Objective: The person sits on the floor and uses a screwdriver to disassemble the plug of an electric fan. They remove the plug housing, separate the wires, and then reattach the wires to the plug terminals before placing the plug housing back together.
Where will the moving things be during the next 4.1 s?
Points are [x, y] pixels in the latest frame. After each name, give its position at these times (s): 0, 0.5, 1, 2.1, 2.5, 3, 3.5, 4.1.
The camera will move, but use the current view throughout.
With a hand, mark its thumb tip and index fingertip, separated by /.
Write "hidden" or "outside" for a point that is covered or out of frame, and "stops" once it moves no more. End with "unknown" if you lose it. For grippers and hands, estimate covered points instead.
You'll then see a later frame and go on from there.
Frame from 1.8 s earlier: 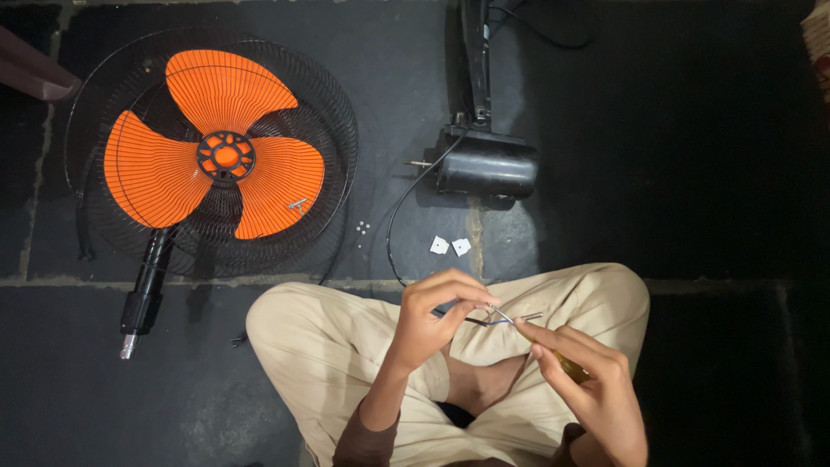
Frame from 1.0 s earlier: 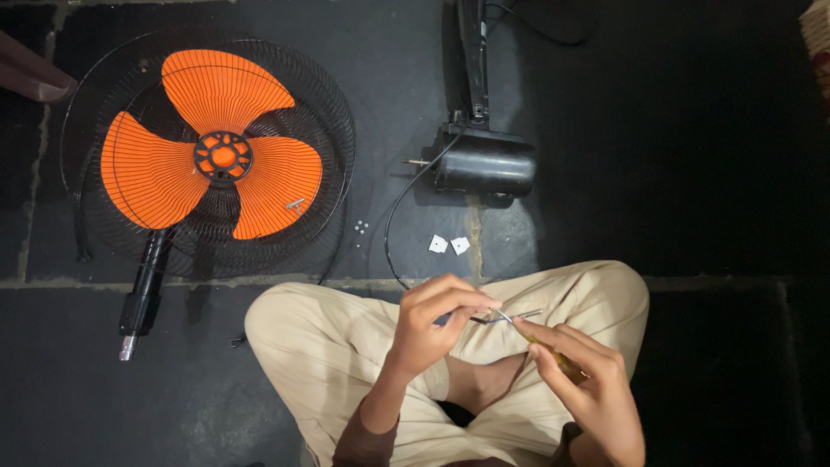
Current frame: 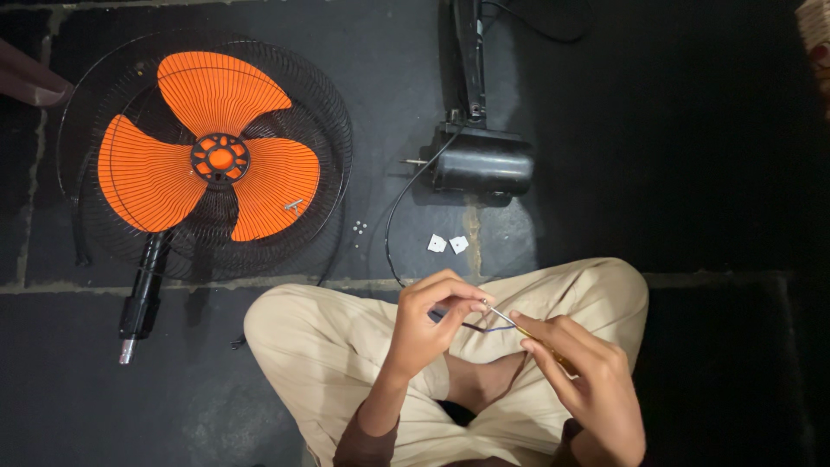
yellow-handled screwdriver: [541, 342] [544, 344] [547, 341] [557, 327] [582, 317] [565, 326] [557, 342] [557, 343]
right hand: [525, 344]/[517, 315] [526, 346]/[516, 317] [542, 344]/[524, 319] [540, 337]/[530, 314] [554, 310]/[556, 296] [550, 332]/[539, 306] [542, 343]/[534, 323] [541, 345]/[529, 318]

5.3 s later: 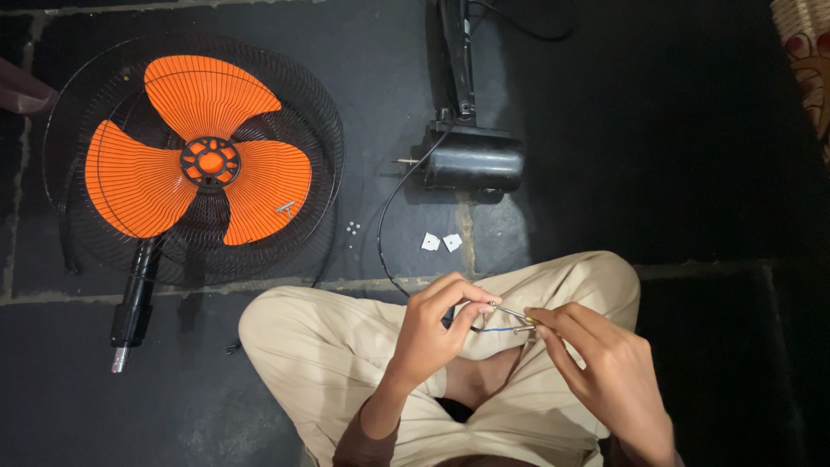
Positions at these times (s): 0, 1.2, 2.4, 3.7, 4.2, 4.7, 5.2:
yellow-handled screwdriver: [545, 327] [561, 317] [507, 297] [547, 332] [551, 328] stops
small metal plug pin: [490, 304] [497, 308] [491, 298] [483, 295] stops
right hand: [544, 334]/[538, 317] [540, 325]/[537, 305] [512, 306]/[502, 271] [554, 349]/[556, 330] [548, 348]/[549, 317] [548, 338]/[542, 314] [548, 339]/[542, 312]

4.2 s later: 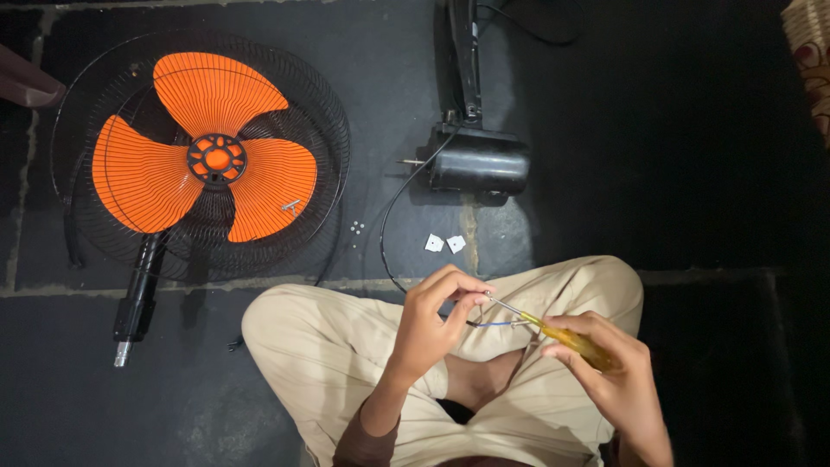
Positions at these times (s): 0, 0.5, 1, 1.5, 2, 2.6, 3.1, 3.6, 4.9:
yellow-handled screwdriver: [552, 332] [550, 329] [549, 327] [555, 334] [585, 328] [560, 338] [559, 336] [558, 335] [552, 329]
small metal plug pin: [488, 294] [489, 294] [483, 292] [491, 304] [487, 304] [494, 306] [491, 306] [493, 308] [498, 311]
left hand: [481, 292]/[484, 291] [480, 293]/[484, 290] [476, 291]/[480, 289] [482, 300]/[486, 298] [476, 300]/[484, 297] [482, 303]/[491, 300] [478, 301]/[487, 299] [480, 303]/[488, 301] [485, 306]/[493, 306]
right hand: [549, 351]/[550, 321] [550, 341]/[544, 317] [550, 342]/[545, 315] [548, 347]/[547, 324] [578, 334]/[573, 314] [557, 348]/[554, 320] [557, 346]/[556, 319] [552, 346]/[544, 320] [561, 348]/[550, 325]

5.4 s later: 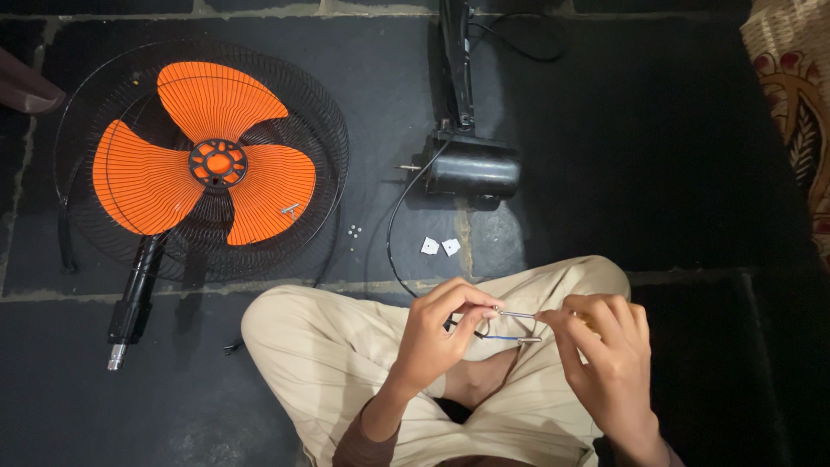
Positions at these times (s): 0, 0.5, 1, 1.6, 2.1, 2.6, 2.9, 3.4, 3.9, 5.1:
yellow-handled screwdriver: [560, 318] [556, 324] [549, 325] [550, 322] [552, 329] [629, 336] [554, 359] [542, 387] [535, 374] [541, 297]
small metal plug pin: [498, 310] [504, 310] [501, 307] [502, 307] [501, 306] [496, 304] [485, 299] [483, 295] [481, 291] [505, 285]
left hand: [487, 307]/[495, 305] [495, 311]/[500, 304] [496, 309]/[501, 301] [498, 311]/[500, 302] [498, 311]/[502, 302] [490, 307]/[495, 301] [480, 301]/[480, 298] [477, 297]/[479, 294] [475, 296]/[479, 291] [502, 289]/[505, 286]
right hand: [557, 328]/[552, 318] [515, 323]/[514, 317] [509, 321]/[506, 314] [508, 325]/[512, 312] [521, 322]/[517, 325] [590, 321]/[594, 320] [543, 363]/[541, 345] [500, 363]/[502, 365] [496, 376]/[498, 373] [527, 297]/[516, 287]

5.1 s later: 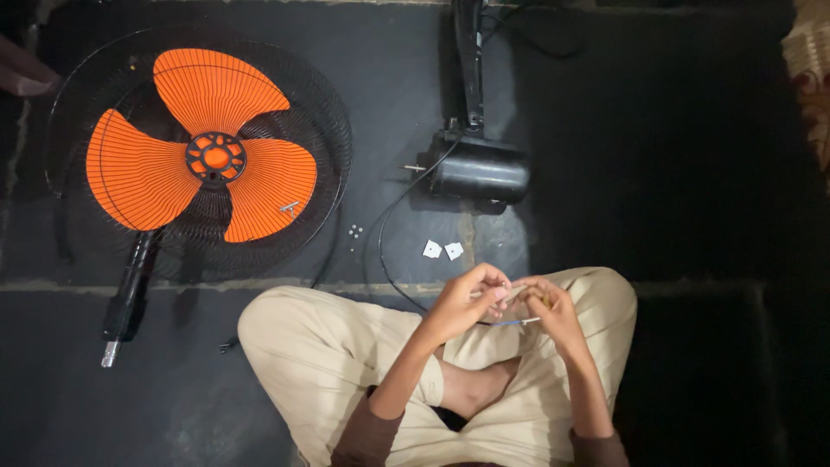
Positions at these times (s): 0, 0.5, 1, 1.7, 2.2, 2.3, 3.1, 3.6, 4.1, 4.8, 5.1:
yellow-handled screwdriver: [542, 300] [554, 289] [556, 286] [559, 272] [549, 262] [547, 265] [542, 272] [549, 263] [545, 269] [538, 268] [550, 262]
black power cord: [380, 252] [379, 246] [378, 246] [389, 240] [387, 230] stops
small metal plug pin: [506, 288] [498, 279] [495, 265] [502, 246] [495, 236] [497, 234] [509, 250] [502, 245] [510, 250] [504, 245] [500, 241]
left hand: [502, 292]/[506, 288] [495, 273]/[499, 272] [493, 257]/[494, 256] [496, 241]/[500, 237] [490, 232]/[494, 231] [491, 234]/[494, 231] [506, 248]/[508, 251] [496, 243]/[498, 242] [508, 250]/[512, 250] [504, 246]/[508, 243] [499, 243]/[502, 240]
right hand: [528, 299]/[516, 288] [555, 260]/[551, 259] [539, 258]/[536, 256] [522, 256]/[519, 246] [510, 246]/[506, 237] [512, 246]/[507, 238] [514, 246]/[520, 266] [514, 248]/[512, 241] [517, 243]/[522, 257] [513, 246]/[513, 258] [522, 244]/[520, 249]

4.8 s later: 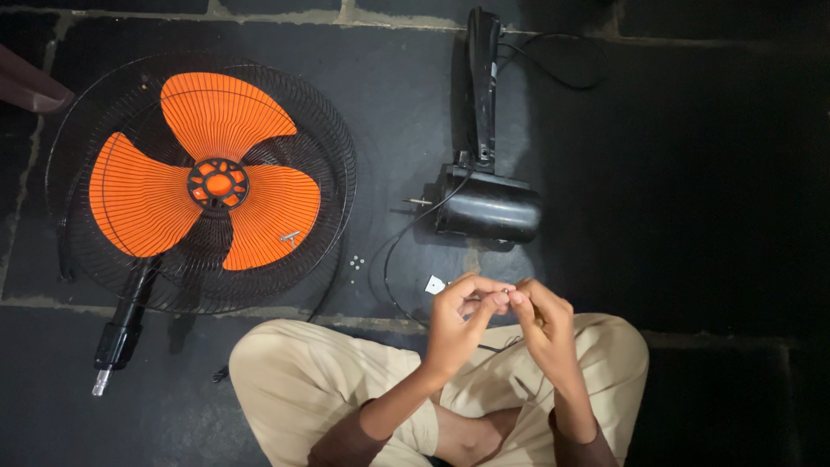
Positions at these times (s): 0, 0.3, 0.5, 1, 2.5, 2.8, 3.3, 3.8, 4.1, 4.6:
yellow-handled screwdriver: [539, 319] [553, 313] [549, 321] [546, 315] [483, 301] [486, 293] [524, 286] [535, 281] [546, 303] [549, 412]
black power cord: [385, 272] [383, 274] [385, 275] [380, 276] [378, 281] [378, 281] [378, 281] [379, 278] [368, 290] [375, 307]
small metal plug pin: [504, 293] [501, 288] [500, 289] [499, 290] hidden hidden [358, 294] stops
left hand: [504, 295]/[509, 292] [499, 292]/[502, 289] [497, 291]/[501, 287] [497, 294]/[501, 291] [358, 274]/[352, 278] [356, 269]/[349, 267] [488, 335]/[491, 328] [499, 340]/[497, 335] [495, 349]/[499, 342] [492, 396]/[493, 390]
right hand: [514, 294]/[514, 306] [524, 292]/[522, 297] [513, 296]/[513, 294] [516, 293]/[517, 300] [470, 293]/[468, 276] [475, 286]/[472, 270] [516, 286]/[520, 280] [526, 280]/[534, 277] [543, 311]/[543, 310] [542, 423]/[548, 401]

